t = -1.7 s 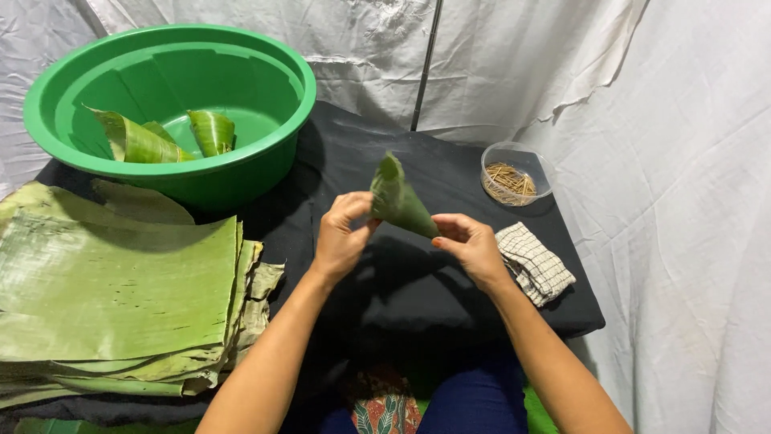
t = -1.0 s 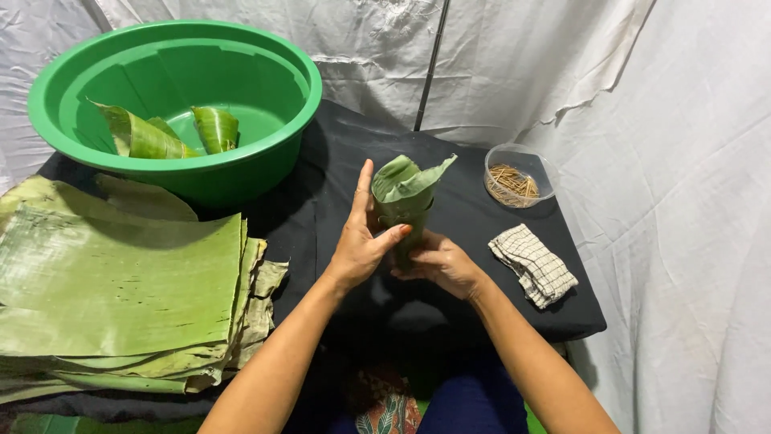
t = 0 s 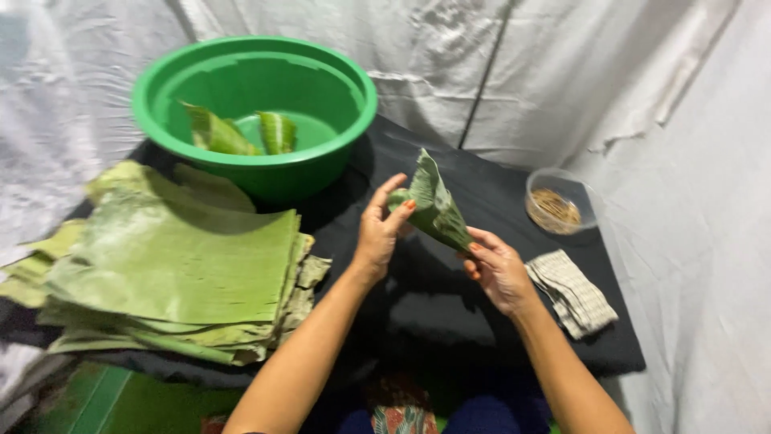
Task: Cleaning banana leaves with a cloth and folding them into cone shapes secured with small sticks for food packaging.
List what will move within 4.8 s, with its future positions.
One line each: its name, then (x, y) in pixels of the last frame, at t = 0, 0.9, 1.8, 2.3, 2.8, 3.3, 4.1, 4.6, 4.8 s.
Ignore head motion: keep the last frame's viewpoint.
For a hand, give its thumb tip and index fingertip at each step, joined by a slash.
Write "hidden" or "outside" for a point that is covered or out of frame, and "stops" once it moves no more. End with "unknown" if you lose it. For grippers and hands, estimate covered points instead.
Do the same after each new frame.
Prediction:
dark green banana leaf cone: (434, 207) (132, 102) (164, 129) (140, 117) (164, 127) (82, 121) (82, 121) hidden hidden
yellow-green banana leaf cone: (277, 133) hidden hidden hidden (257, 107) (242, 139) (168, 129) stops
left hand: (414, 203)/(403, 176) (221, 127)/(201, 88) (217, 143)/(224, 133) (200, 135)/(217, 140) (219, 143)/(222, 131) (187, 144)/(149, 92) (161, 122)/(161, 114) (152, 101)/(146, 94) (154, 109)/(147, 104)
right hand: (472, 247)/(467, 229) (300, 124)/(297, 104) (304, 140)/(291, 138) (282, 135)/(266, 104) (284, 139)/(280, 139) (260, 162)/(250, 163) (335, 146)/(344, 137) (270, 168)/(294, 164) (257, 167)/(283, 165)

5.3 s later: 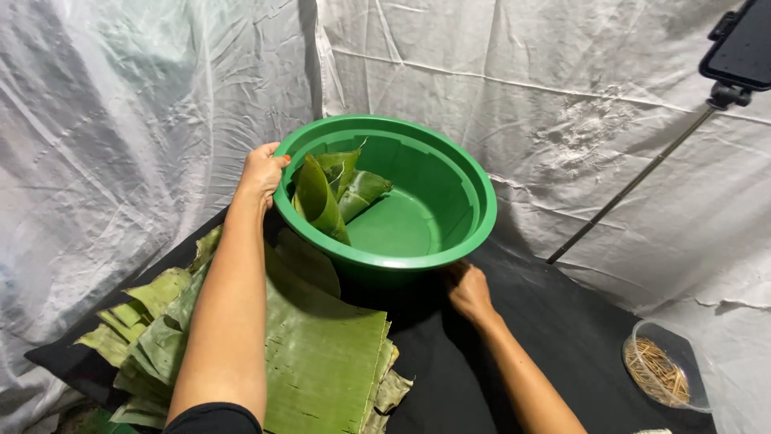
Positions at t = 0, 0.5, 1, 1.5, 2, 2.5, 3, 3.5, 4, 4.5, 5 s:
rectangular banana leaf sheet: (296, 352) (296, 352) (296, 352) (287, 359) (287, 385) (326, 388) (447, 389) (557, 396) (588, 399) (572, 414) (575, 414)
left hand: (288, 160)/(282, 147) (292, 173)/(284, 167) (279, 165)/(275, 161) (224, 302)/(213, 275) (205, 317)/(207, 304) (239, 312)/(246, 303) (340, 332)/(345, 311) (448, 336)/(453, 317) (491, 341)/(491, 322) (477, 359)/(476, 329) (474, 352)/(483, 343)
right hand: (457, 286)/(452, 266) (512, 217)/(497, 214) (497, 235)/(506, 215) (381, 330)/(389, 300) (404, 341)/(411, 331) (431, 367)/(435, 363) (540, 359)/(540, 355) (639, 382)/(639, 381) (668, 393)/(669, 390) (653, 408)/(644, 399) outside

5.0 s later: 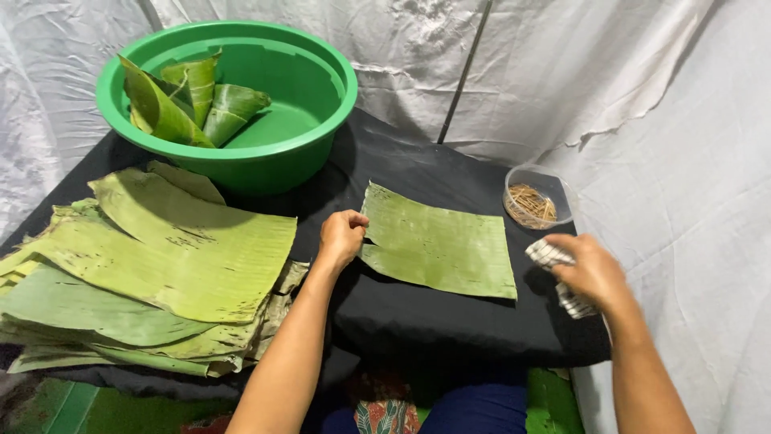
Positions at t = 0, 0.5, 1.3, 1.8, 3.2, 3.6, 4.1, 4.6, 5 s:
white checked cloth: (561, 274) (391, 218) (467, 229) (408, 258) (455, 214) (402, 244) (469, 241) (412, 212) (471, 216)
right hand: (559, 272)/(548, 242) (395, 226)/(383, 198) (477, 240)/(462, 219) (425, 275)/(401, 261) (465, 226)/(446, 215) (412, 258)/(392, 251) (485, 250)/(468, 245) (423, 226)/(406, 215) (480, 229)/(463, 215)

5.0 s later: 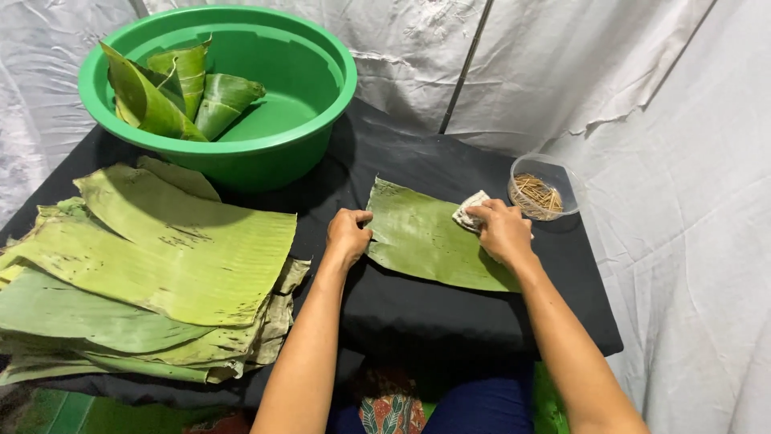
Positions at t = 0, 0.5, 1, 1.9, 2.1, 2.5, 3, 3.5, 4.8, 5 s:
white checked cloth: (478, 216) (402, 208) (482, 218) (494, 226) (445, 230) (426, 245) (426, 244) (424, 250) (437, 222) (412, 216)
left hand: (369, 232)/(370, 215) (372, 235)/(372, 218) (373, 235)/(372, 218) (373, 235)/(372, 219) (375, 236)/(373, 218) (370, 235)/(374, 218) (375, 242)/(380, 228) (376, 243)/(381, 233) (369, 234)/(374, 234) (369, 228)/(375, 229)
right hand: (485, 228)/(468, 214) (408, 222)/(392, 211) (491, 230)/(473, 216) (504, 241)/(485, 226) (462, 247)/(438, 235) (437, 259)/(412, 251) (437, 259)/(413, 250) (434, 265)/(410, 254) (452, 240)/(430, 220) (420, 231)/(405, 212)

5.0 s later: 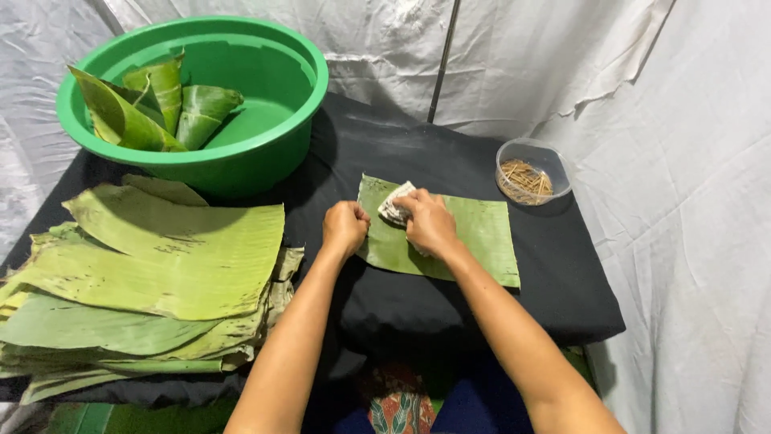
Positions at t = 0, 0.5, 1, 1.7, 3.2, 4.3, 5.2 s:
white checked cloth: (402, 207) (427, 210) (400, 211) (395, 208) (401, 223) (470, 212) (465, 231)
left hand: (362, 224)/(368, 224) (359, 235)/(363, 230) (359, 227)/(366, 221) (358, 220)/(365, 212) (357, 220)/(362, 207) (355, 226)/(361, 210) (359, 233)/(365, 219)
right hand: (412, 221)/(395, 204) (437, 227)/(418, 211) (412, 226)/(395, 212) (406, 223)/(387, 208) (424, 234)/(398, 227) (477, 225)/(462, 211) (491, 216)/(487, 194)

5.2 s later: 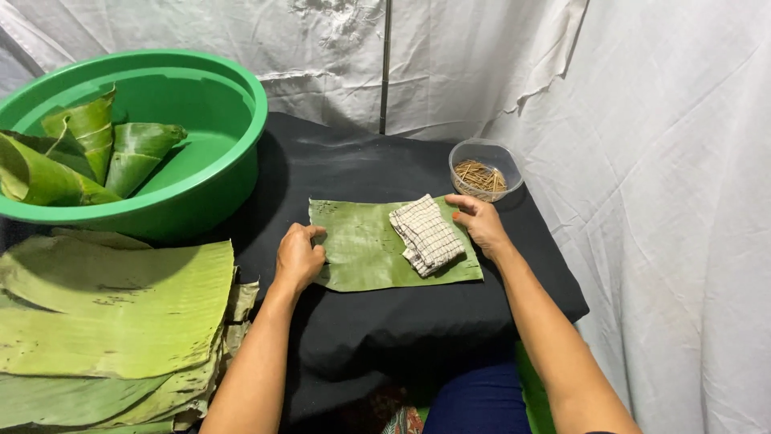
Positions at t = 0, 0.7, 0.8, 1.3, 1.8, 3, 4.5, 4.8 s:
white checked cloth: (426, 235) (431, 226) (431, 226) (345, 238) (346, 236) (338, 228) (380, 222) (358, 223)
left hand: (319, 251)/(324, 235) (460, 254)/(449, 218) (463, 258)/(451, 224) (370, 264)/(365, 240) (366, 267)/(364, 240) (358, 259)/(363, 228) (402, 249)/(409, 225) (383, 250)/(388, 224)

